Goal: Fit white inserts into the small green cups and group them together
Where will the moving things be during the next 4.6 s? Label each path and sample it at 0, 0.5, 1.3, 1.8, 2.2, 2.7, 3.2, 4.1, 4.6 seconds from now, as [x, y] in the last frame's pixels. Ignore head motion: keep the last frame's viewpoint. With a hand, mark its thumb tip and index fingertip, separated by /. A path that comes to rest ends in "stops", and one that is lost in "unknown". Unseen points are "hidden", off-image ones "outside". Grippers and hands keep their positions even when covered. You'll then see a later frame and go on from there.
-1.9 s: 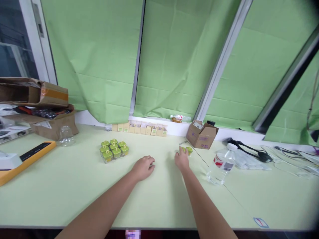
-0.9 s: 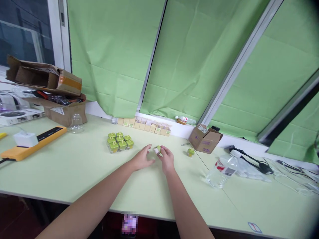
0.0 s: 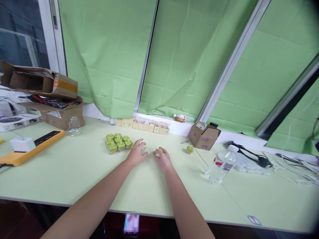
small green cup: [159, 151] [152, 151] [150, 154] [149, 155] [146, 154] [147, 155] stops
left hand: [146, 152]/[148, 146] [151, 154]/[156, 148] [149, 159]/[156, 150] [153, 161]/[156, 154] [151, 159]/[150, 154] [150, 159]/[151, 150] [151, 155]/[154, 149] [148, 156]/[156, 149] [148, 156]/[158, 150]
right hand: [157, 149]/[160, 147] [152, 151]/[152, 148] [149, 154]/[148, 154] [150, 156]/[150, 157] [155, 153]/[154, 152] [154, 153]/[154, 151] [152, 150]/[152, 148] [150, 153]/[148, 154] [151, 153]/[150, 153]

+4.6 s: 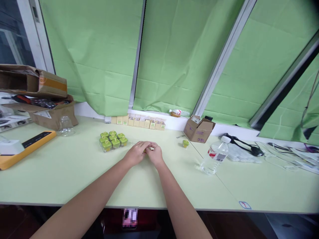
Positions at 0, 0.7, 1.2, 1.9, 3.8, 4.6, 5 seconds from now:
left hand: [143, 152]/[152, 145] [142, 152]/[152, 143] [144, 151]/[152, 142] [142, 152]/[145, 144] [157, 152]/[159, 153] [144, 155]/[145, 149] [144, 152]/[143, 144]
right hand: [146, 148]/[145, 148] [147, 148]/[145, 147] [148, 147]/[146, 148] [155, 152]/[154, 152] unknown

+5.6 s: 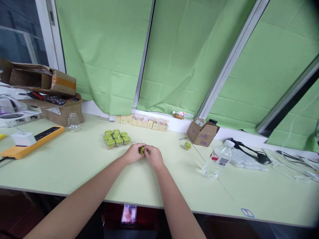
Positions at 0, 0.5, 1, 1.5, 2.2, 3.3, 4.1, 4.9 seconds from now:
small green cup: [142, 150] [142, 152] [142, 152] [142, 152] [143, 152] [147, 143] [145, 144] [143, 145]
left hand: [144, 155]/[149, 149] [145, 157]/[148, 153] [145, 157]/[149, 154] [145, 157]/[150, 151] [146, 155]/[149, 152] [147, 145]/[147, 141] stops
right hand: [146, 151]/[143, 152] [147, 154]/[144, 156] [147, 153]/[143, 155] [146, 153]/[142, 154] [148, 152]/[143, 153] [147, 144]/[148, 144] [146, 145]/[146, 145] [148, 147]/[143, 145]

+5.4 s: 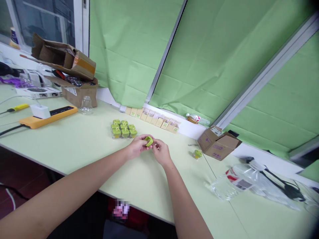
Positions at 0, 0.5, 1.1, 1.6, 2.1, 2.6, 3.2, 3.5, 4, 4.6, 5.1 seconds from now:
left hand: [150, 144]/[153, 138] [151, 142]/[155, 136] [154, 142]/[154, 136] [155, 142]/[154, 138] [155, 143]/[154, 138] [154, 141]/[152, 137] [155, 143]/[152, 138] [155, 143]/[153, 139] [155, 143]/[152, 139] [154, 144]/[150, 136] [153, 151]/[153, 143]
right hand: [153, 145]/[149, 142] [153, 145]/[152, 144] [152, 144]/[152, 146] [152, 144]/[152, 146] [152, 144]/[152, 147] [152, 147]/[152, 145] [152, 147]/[151, 146] [152, 147]/[151, 146] [152, 147]/[151, 146] [156, 143]/[158, 140] [157, 141]/[160, 139]

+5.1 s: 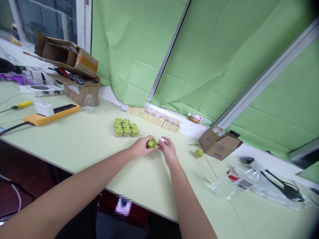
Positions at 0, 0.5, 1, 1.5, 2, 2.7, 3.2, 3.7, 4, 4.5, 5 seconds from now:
white insert: [161, 141] [160, 140] [158, 141] [155, 142] [156, 142] [152, 143] stops
left hand: [156, 151]/[156, 142] [153, 150]/[154, 143] [153, 149]/[152, 142] [151, 146]/[153, 139] [152, 146]/[154, 138] [152, 148]/[152, 145] [154, 149]/[151, 146] [153, 148]/[152, 144] [151, 148]/[152, 143] [150, 148]/[150, 145] [150, 149]/[150, 147]
right hand: [159, 140]/[162, 138] [160, 139]/[161, 137] [158, 140]/[159, 138] [155, 142]/[157, 139] [155, 142]/[157, 139] [151, 144]/[152, 141] [152, 143]/[152, 140] [153, 144]/[153, 140] [151, 145]/[152, 140] stops

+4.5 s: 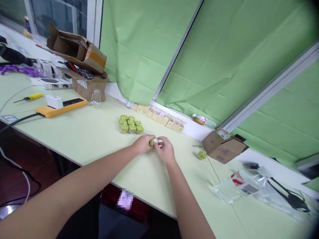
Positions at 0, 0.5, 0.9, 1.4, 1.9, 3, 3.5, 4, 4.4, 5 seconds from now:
small green cup: [152, 142] [151, 143] [151, 144] [151, 144] [151, 143] [157, 141] [161, 140] [171, 141] [168, 142] [164, 142]
white insert: [156, 141] [156, 142] [155, 143] [154, 142] [154, 142] [157, 140] [158, 140] [168, 140] [165, 142] [162, 143]
left hand: [154, 146]/[154, 143] [154, 147]/[154, 145] [155, 149]/[155, 145] [155, 149]/[154, 144] [154, 147]/[154, 143] [163, 147]/[163, 135] [162, 143]/[162, 136] [155, 143]/[158, 138] [154, 144]/[150, 143] [153, 149]/[158, 137]
right hand: [155, 143]/[156, 139] [155, 144]/[155, 140] [155, 145]/[155, 142] [155, 145]/[154, 141] [154, 144]/[155, 139] [161, 138]/[155, 139] [165, 137]/[165, 140] [176, 138]/[175, 141] [173, 138]/[173, 141] [168, 138]/[168, 140]

